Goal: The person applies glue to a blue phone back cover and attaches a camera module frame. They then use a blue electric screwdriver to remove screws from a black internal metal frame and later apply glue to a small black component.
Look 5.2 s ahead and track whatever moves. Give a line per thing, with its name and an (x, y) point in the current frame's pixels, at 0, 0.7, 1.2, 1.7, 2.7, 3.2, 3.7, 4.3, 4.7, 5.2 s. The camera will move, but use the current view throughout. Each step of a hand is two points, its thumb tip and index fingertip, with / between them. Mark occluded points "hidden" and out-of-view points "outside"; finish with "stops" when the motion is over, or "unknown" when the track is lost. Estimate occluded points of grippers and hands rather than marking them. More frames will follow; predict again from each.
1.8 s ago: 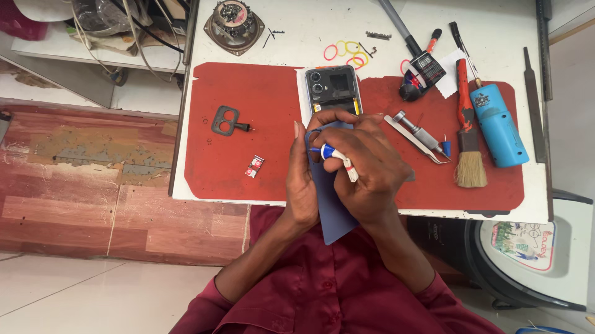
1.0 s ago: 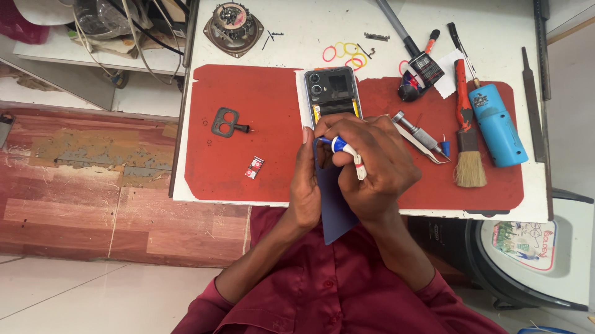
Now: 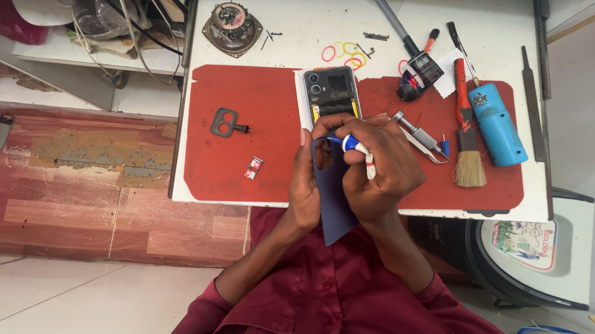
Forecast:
blue phone back cover: (333, 190) (334, 192) (332, 192) (337, 188) (331, 190) (330, 188) (332, 196) (326, 222) (224, 215) (225, 212)
white and blue glue tube: (361, 149) (358, 150) (354, 152) (392, 137) (382, 153) (372, 157) (428, 126) (351, 132) (224, 114) (252, 136)
small black cap: (241, 128) (241, 128) (241, 128) (241, 128) (241, 128) (241, 128) (241, 128) (241, 128) (277, 122) (325, 115)
left hand: (301, 140)/(347, 129) (333, 170)/(313, 135) (329, 170)/(308, 135) (293, 137)/(350, 130) (288, 124)/(360, 121) (286, 120)/(359, 124) (275, 134)/(366, 136) (299, 219)/(345, 146) (125, 205)/(211, 125) (145, 178)/(231, 150)
right hand: (343, 135)/(347, 128) (341, 145)/(344, 129) (340, 148)/(343, 131) (384, 128)/(376, 119) (366, 146)/(362, 134) (351, 151)/(354, 133) (430, 126)/(422, 101) (379, 124)/(350, 100) (268, 126)/(269, 81) (282, 146)/(268, 118)

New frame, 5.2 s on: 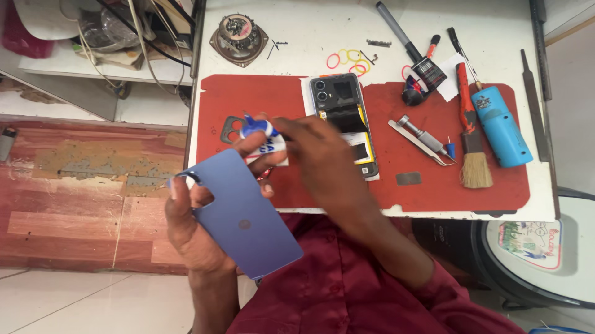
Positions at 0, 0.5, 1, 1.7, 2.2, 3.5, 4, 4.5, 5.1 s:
blue phone back cover: (239, 213) (336, 201) (327, 218) (315, 212) (321, 212) (335, 217) stops
white and blue glue tube: (263, 139) (381, 153) (392, 178) (374, 174) (379, 174) (396, 178) (397, 183) stops
small black cap: (331, 117) (384, 107) (375, 132) (450, 93) (387, 154) stops
small blue glue cap: (451, 150) hidden hidden hidden hidden (410, 145) (419, 124) (391, 140) (389, 143)
left hand: (162, 182)/(243, 153) (347, 169)/(373, 153) (267, 158)/(374, 184) (265, 145)/(360, 172) (282, 144)/(368, 172) (314, 161)/(382, 181) (315, 156)/(384, 188) (327, 163)/(386, 194) (324, 163)/(384, 196)
right hand: (291, 148)/(276, 122) (385, 116)/(388, 89) (380, 141)/(377, 113) (446, 97)/(456, 81) (445, 109)/(451, 85) (402, 160)/(403, 128) (414, 132)/(408, 121) (391, 143)/(379, 140) (390, 147)/(379, 144)

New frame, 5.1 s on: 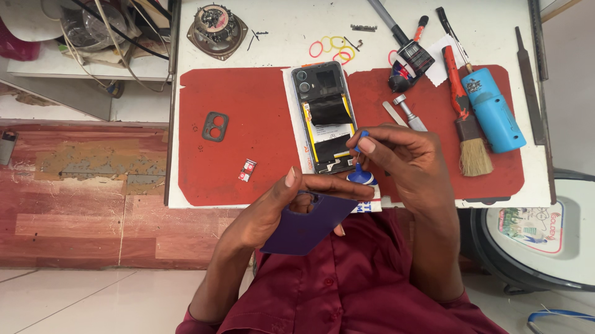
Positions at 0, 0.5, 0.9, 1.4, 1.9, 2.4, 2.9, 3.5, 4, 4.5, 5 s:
blue phone back cover: (307, 223) (304, 227) (301, 223) (289, 217) (302, 215) (286, 200) (129, 194) (155, 198) (205, 190) (236, 188) (263, 196)
white and blue glue tube: (363, 187) (361, 195) (358, 198) (348, 192) (365, 180) (392, 130) stops
small blue glue cap: (362, 140) (363, 152) (361, 153) (341, 156) (359, 152) (379, 104) stops
camera module frame: (215, 127) (215, 127) (215, 127) (215, 127) (215, 127) (215, 127) (215, 127) (231, 133) (269, 121) (291, 136) (277, 162)
left hand: (287, 166)/(360, 195) (285, 167)/(361, 201) (267, 158)/(354, 189) (247, 130)/(337, 149) (260, 128)/(347, 141) (220, 128)/(320, 140) (2, 180)/(109, 149) (50, 168)/(146, 150) (113, 147)/(209, 130) (154, 132)/(253, 128) (176, 138)/(275, 118)
right hand: (367, 143)/(356, 140) (366, 158)/(360, 149) (365, 157)/(358, 154) (374, 204)/(348, 141) (365, 196)/(369, 130) (375, 154)/(407, 98) (217, 165)/(226, 124) (226, 159)/(211, 135) (256, 145)/(252, 123) (280, 162)/(286, 127) (272, 187)/(276, 138)

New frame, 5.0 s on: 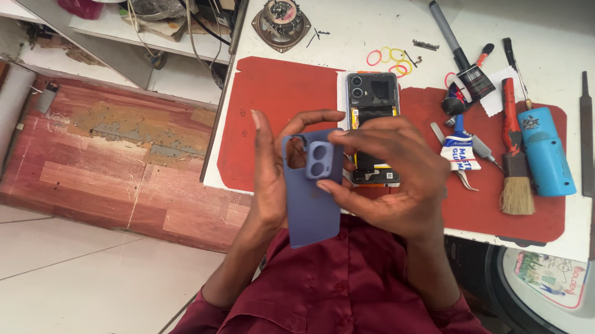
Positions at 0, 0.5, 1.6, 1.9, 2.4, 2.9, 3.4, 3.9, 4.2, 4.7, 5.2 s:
blue phone back cover: (312, 190) (320, 195) (318, 200) (318, 201) (326, 201) (340, 193) (351, 189) (355, 190) (359, 186) stops
camera module frame: (319, 161) (310, 158) (314, 164) (314, 165) (321, 171) (338, 152) (347, 142) (346, 145) (351, 145) (360, 145) (360, 148)
left hand: (247, 117)/(337, 118) (266, 119)/(351, 126) (271, 131)/(355, 129) (274, 134)/(357, 127) (268, 138)/(346, 105) (315, 135)/(355, 141) (330, 151)/(348, 149) (337, 157)/(353, 150) (344, 161)/(355, 145) (354, 162)/(358, 131) (349, 163)/(358, 140)
right hand: (325, 184)/(344, 137) (315, 183)/(332, 138) (314, 196)/(324, 146) (315, 192)/(323, 146) (345, 165)/(347, 125) (365, 147)/(361, 133) (369, 137)/(365, 125) (366, 136)/(364, 126) (371, 140)/(369, 126) (382, 141)/(382, 127) (383, 146)/(383, 131)

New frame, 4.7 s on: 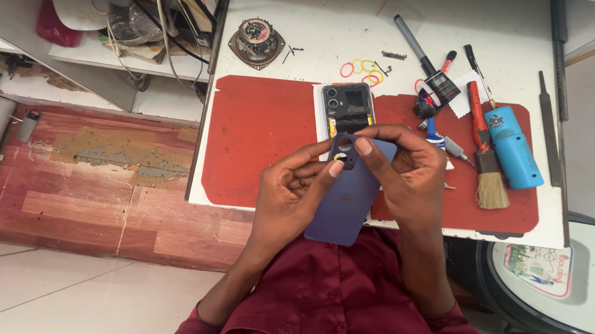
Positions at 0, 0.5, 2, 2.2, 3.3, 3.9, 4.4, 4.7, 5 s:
blue phone back cover: (348, 192) (348, 191) (369, 195) (379, 193) (396, 154) (362, 135) (362, 136) (362, 155) (360, 167)
camera module frame: (343, 151) (343, 154) (369, 226) (376, 236) (381, 107) (342, 96) (341, 98) (345, 115) (346, 127)
left hand: (338, 167)/(340, 138) (333, 169)/(340, 147) (358, 241)/(357, 237) (358, 259)/(365, 254) (327, 113)/(326, 93) (338, 144)/(334, 121) (341, 149)/(335, 116) (342, 151)/(333, 107) (390, 188)/(336, 97)
right hand: (363, 145)/(362, 132) (364, 150)/(364, 136) (379, 245)/(408, 212) (393, 252)/(403, 235) (394, 114)/(405, 88) (348, 101)/(361, 78) (347, 101)/(357, 81) (348, 105)/(362, 94) (349, 105)/(355, 97)

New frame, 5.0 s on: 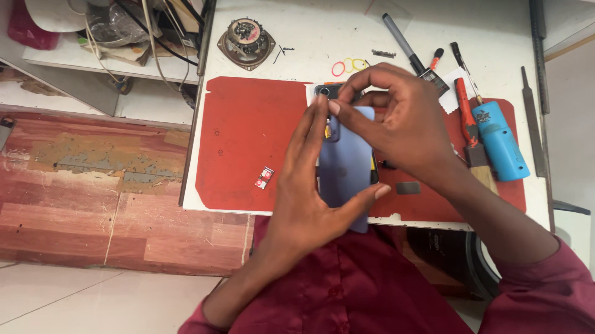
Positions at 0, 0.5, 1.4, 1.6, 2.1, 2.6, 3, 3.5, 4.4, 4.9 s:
blue phone back cover: (347, 167) (272, 166) (264, 133) (270, 121) (258, 117) (307, 156) (303, 145) (304, 153) (295, 160) (294, 160)
camera module frame: (332, 128) (300, 123) (278, 82) (280, 67) (237, 62) (264, 146) hidden hidden hidden hidden
blue electric screwdriver: (499, 140) (513, 143) (528, 147) (418, 231) (344, 275) (344, 266) (336, 267) (336, 273) (342, 269) (343, 267)
left hand: (377, 186)/(321, 98) (242, 150)/(291, 100) (226, 101)/(270, 68) (229, 91)/(269, 52) (212, 123)/(246, 70) (215, 154)/(227, 88) (190, 153)/(245, 187) (196, 157)/(242, 195) (185, 157)/(233, 201) (184, 155)/(231, 201)
right hand: (333, 106)/(340, 98) (403, 86)/(424, 61) (541, 119)/(503, 121) (424, 194)/(400, 185) (327, 281)/(310, 215) (331, 267)/(320, 209) (321, 275)/(307, 216) (322, 279)/(301, 238) (325, 276)/(307, 234) (327, 274)/(309, 232)

